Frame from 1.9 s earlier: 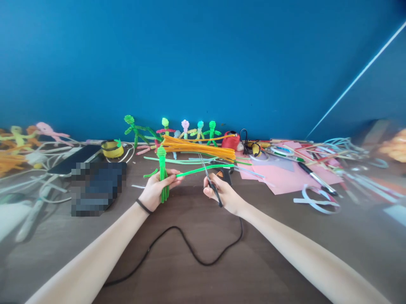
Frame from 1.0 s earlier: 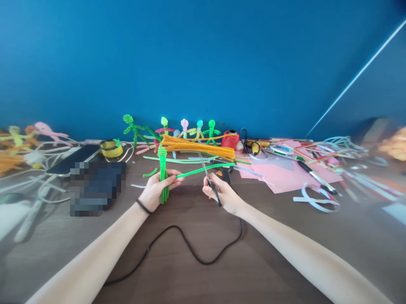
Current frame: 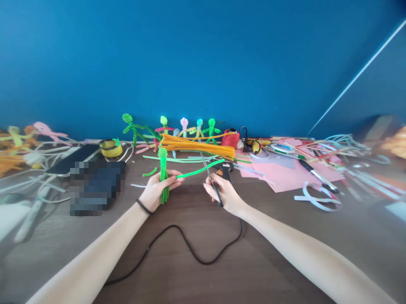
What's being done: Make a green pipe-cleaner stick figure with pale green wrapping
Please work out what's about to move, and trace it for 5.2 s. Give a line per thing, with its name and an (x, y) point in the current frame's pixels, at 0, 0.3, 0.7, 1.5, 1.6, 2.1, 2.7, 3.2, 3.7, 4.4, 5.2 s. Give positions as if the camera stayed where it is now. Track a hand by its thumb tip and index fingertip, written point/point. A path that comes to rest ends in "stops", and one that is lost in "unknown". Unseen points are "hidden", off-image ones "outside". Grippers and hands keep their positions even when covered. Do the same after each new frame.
green pipe-cleaner figure with pale green head: (164, 173) (162, 173) (159, 174) (159, 172) (158, 172) (162, 169) (167, 171) (169, 174) (170, 174) (172, 175) (177, 177)
black-handled scissors: (213, 183) (213, 183) (212, 181) (209, 197) (201, 202) stops
long green pipe cleaner: (193, 172) (192, 172) (186, 169) (160, 175) stops
short green pipe-cleaner piece: hidden hidden (202, 169) (202, 169) (202, 169) (202, 169) (184, 179) (190, 177) stops
left hand: (178, 177)/(176, 175) (176, 176)/(175, 174) (173, 175)/(173, 171) (170, 171)/(172, 166) (171, 171)/(173, 170) (171, 172)/(175, 175) (176, 174)/(180, 175) (181, 180)/(182, 180) (183, 181)/(184, 180) (185, 182)/(185, 179) (187, 185)/(189, 182)
right hand: (205, 187)/(210, 189) (205, 188)/(210, 189) (205, 188)/(210, 190) (224, 213)/(209, 188) (224, 207)/(211, 190) (210, 180)/(207, 185) (190, 177)/(189, 179) (191, 179)/(191, 178) (193, 178)/(191, 179) (192, 180)/(190, 181) (195, 178)/(196, 183)

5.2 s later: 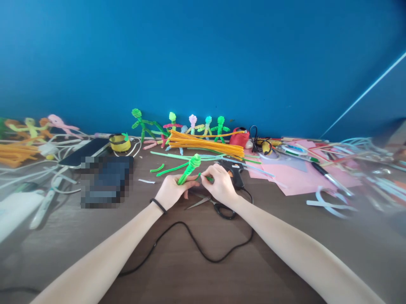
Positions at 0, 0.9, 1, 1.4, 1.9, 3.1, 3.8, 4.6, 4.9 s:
green pipe-cleaner figure with pale green head: (186, 174) (173, 171) (175, 171) (176, 171) (177, 171) (174, 170) (179, 170) (186, 176) (186, 176)
black hot glue gun: (237, 174) (237, 174) (237, 174) (237, 174) (237, 174) (228, 160) (213, 169) stops
short green pipe-cleaner piece: (199, 176) (205, 176) (208, 173) (211, 180) (196, 174) (197, 170) stops
left hand: (196, 182)/(198, 179) (176, 168)/(180, 172) (178, 169)/(182, 172) (179, 170)/(183, 172) (180, 171)/(184, 174) (178, 171)/(181, 173) (184, 171)/(187, 175) (191, 176)/(191, 181) (191, 177)/(191, 182)
right hand: (204, 176)/(205, 181) (212, 176)/(205, 175) (215, 172)/(206, 174) (214, 166)/(208, 165) (201, 173)/(196, 174) (232, 171)/(227, 170) (214, 186)/(207, 178) (209, 182)/(211, 190) (208, 182)/(211, 191)

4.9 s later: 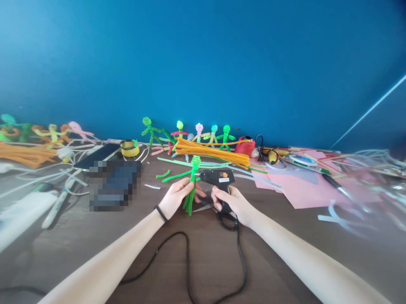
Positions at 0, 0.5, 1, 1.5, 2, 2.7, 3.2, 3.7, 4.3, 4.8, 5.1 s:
black hot glue gun: (220, 181) (220, 180) (220, 181) (220, 181) (220, 181) (221, 180) (239, 168) (237, 177) (239, 181) stops
short green pipe-cleaner piece: (204, 178) (204, 178) (204, 178) (204, 178) (204, 178) (204, 178) (204, 178) (204, 178) (205, 172) (191, 178) (193, 178)
right hand: (214, 190)/(216, 199) (214, 190)/(217, 201) (214, 191)/(217, 200) (214, 190)/(217, 201) (214, 191)/(217, 199) (215, 188)/(217, 198) (234, 168)/(231, 186) (237, 178)/(247, 188) (214, 178)/(214, 180) (204, 187)/(199, 183) (204, 188)/(199, 187)

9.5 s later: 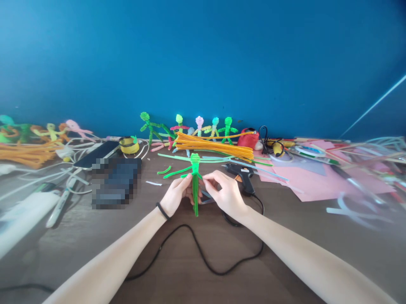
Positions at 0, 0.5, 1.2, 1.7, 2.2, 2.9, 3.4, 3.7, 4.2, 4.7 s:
short green pipe-cleaner piece: (195, 173) (195, 175) (196, 176) (196, 175) (195, 177) (196, 182) (198, 183) stops
left hand: (193, 175)/(205, 182) (199, 180)/(203, 183) (203, 183)/(202, 187) (203, 182)/(200, 186) (201, 183)/(200, 188) (199, 185)/(200, 194) (200, 187)/(199, 197) (201, 188)/(201, 197) (202, 188)/(203, 194) (203, 189)/(205, 193)
right hand: (207, 183)/(203, 184) (208, 180)/(203, 181) (209, 182)/(204, 181) (207, 181)/(204, 181) (207, 179)/(205, 179) (205, 182)/(204, 184) (205, 183)/(206, 185) (204, 186)/(201, 178) (204, 183)/(194, 174) (205, 183)/(195, 177)

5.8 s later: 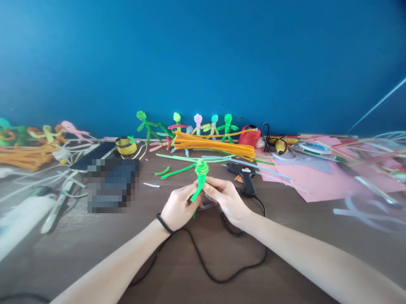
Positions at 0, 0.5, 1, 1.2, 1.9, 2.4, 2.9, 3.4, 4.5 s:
short green pipe-cleaner piece: (199, 191) (199, 190) (196, 185) (195, 184) (194, 184) (194, 181) stops
left hand: (199, 194)/(201, 205) (204, 196)/(205, 196) (201, 186)/(206, 194) (200, 184)/(204, 196) (199, 183)/(207, 193) (198, 182)/(198, 200) (200, 183)/(197, 188) stops
right hand: (203, 186)/(193, 185) (204, 185)/(196, 187) (204, 185)/(196, 183) (204, 184)/(195, 185) (205, 184)/(202, 195) (206, 184)/(206, 199) (207, 183)/(202, 193) (207, 184)/(198, 191) (205, 184)/(204, 198)

